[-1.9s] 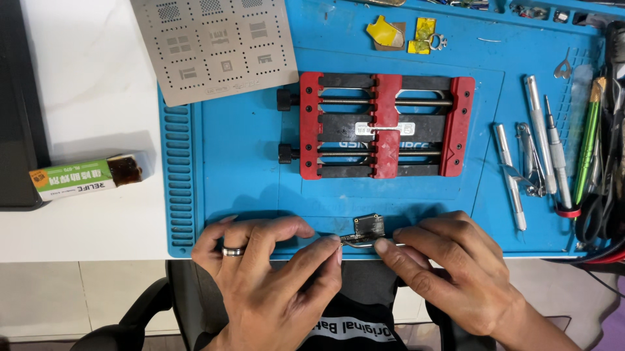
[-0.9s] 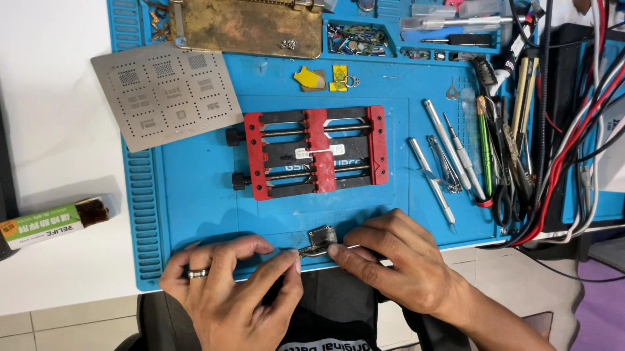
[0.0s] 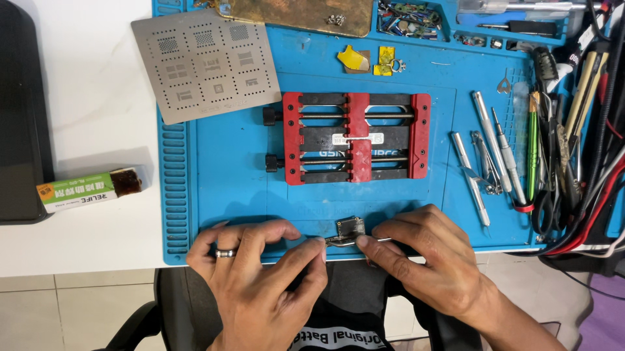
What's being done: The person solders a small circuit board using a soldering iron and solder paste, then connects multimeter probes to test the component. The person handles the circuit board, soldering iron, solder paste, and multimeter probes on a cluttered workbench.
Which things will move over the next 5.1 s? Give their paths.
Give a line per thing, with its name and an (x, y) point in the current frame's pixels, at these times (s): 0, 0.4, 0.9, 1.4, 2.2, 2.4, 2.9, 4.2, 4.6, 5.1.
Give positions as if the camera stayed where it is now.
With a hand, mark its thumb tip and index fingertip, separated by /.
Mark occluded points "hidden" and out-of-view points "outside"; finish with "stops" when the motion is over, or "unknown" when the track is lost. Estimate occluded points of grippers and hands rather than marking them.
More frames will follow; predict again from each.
right hand: (364, 245)/(361, 234) (369, 248)/(362, 234) (370, 248)/(361, 232) (364, 244)/(358, 234) (368, 248)/(359, 237) (370, 248)/(358, 235) (376, 252)/(360, 237) (377, 255)/(358, 240) (381, 259)/(364, 242) (376, 261)/(364, 244)

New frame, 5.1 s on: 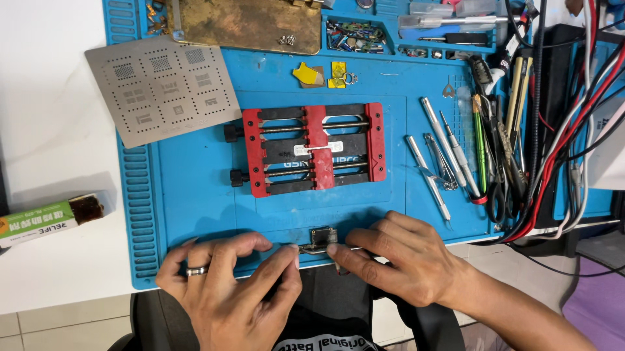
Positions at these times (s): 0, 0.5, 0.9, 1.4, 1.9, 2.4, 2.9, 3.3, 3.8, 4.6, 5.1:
small circuit board: (320, 239) (318, 240) (317, 241) (318, 238) (318, 239) (318, 238) (317, 238) (316, 240) (313, 239) (326, 239) (337, 237)
silver curved tweezers: (344, 250) (342, 250) (378, 304) (366, 299) (369, 297) (373, 295) (374, 288) (379, 285) (358, 247) (347, 267) (352, 259)
left hand: (283, 256)/(296, 251) (280, 251)/(293, 258) (279, 249)/(289, 258) (280, 250)/(291, 255) (287, 248)/(290, 258) (286, 249)/(291, 258) (289, 250)/(291, 262) (290, 251)/(292, 258) (281, 250)/(287, 258) (304, 268)/(301, 264) (325, 267)/(318, 245)
right hand: (347, 262)/(333, 247) (352, 263)/(328, 245) (368, 259)/(351, 250) (351, 267)/(332, 248) (350, 260)/(333, 246) (350, 258)/(335, 246) (352, 254)/(332, 244) (350, 255)/(335, 247) (371, 242)/(358, 236) (323, 251)/(323, 220) (333, 256)/(338, 219)

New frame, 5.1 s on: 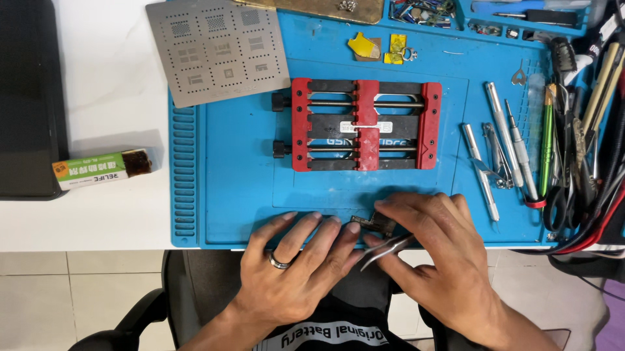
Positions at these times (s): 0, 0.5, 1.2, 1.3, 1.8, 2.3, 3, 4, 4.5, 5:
silver curved tweezers: (391, 248) (399, 238) (395, 238) (395, 238) (394, 237) (393, 235) (393, 234) (393, 234) (394, 233) (407, 238)
right hand: (370, 242)/(379, 205) (415, 244)/(412, 237) (404, 248)/(403, 235) (403, 246)/(403, 235) (400, 248)/(399, 236) (399, 244)/(400, 234) (398, 248)/(398, 233) (404, 245)/(404, 230) (402, 242)/(403, 229) (417, 247)/(417, 230)

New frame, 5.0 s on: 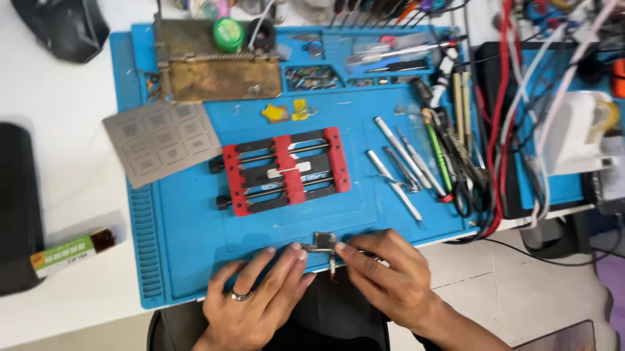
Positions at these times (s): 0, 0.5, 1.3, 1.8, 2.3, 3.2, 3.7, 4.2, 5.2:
right hand: (347, 259)/(341, 244) (349, 259)/(345, 249) (348, 264)/(343, 257) stops

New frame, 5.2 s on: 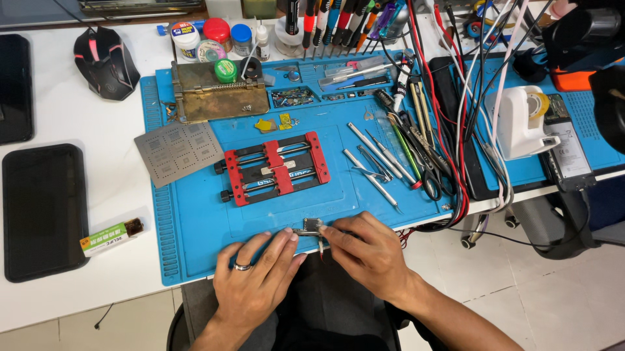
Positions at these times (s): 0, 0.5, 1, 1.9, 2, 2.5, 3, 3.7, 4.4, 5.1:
silver curved tweezers: (322, 233) (323, 232) (363, 185) (371, 191) stops
dark-handled tweezers: hidden hidden hidden (416, 129) (405, 180) (364, 243) (328, 227) (331, 230) (349, 278) (345, 279)
right hand: (329, 235)/(322, 230) (330, 235)/(325, 229) (368, 196)/(370, 186) (419, 135)/(425, 132) (412, 181)/(412, 177) (382, 256)/(373, 237) (344, 237)/(336, 222) (337, 233)/(338, 229) (331, 247)/(320, 235) (330, 246)/(319, 235)

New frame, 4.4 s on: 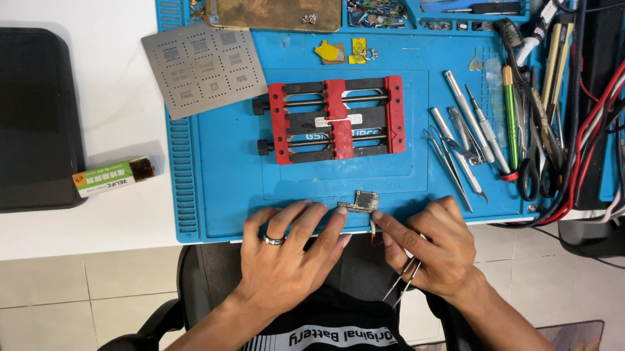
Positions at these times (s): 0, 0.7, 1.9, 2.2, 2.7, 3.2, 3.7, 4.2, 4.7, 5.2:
dark-handled tweezers: (405, 276) (399, 276) (397, 200) (389, 218) (384, 215) stops
right hand: (386, 233)/(377, 215) (386, 231)/(376, 216) (418, 220)/(411, 194) (401, 220)/(398, 215) (391, 218)/(394, 213) stops

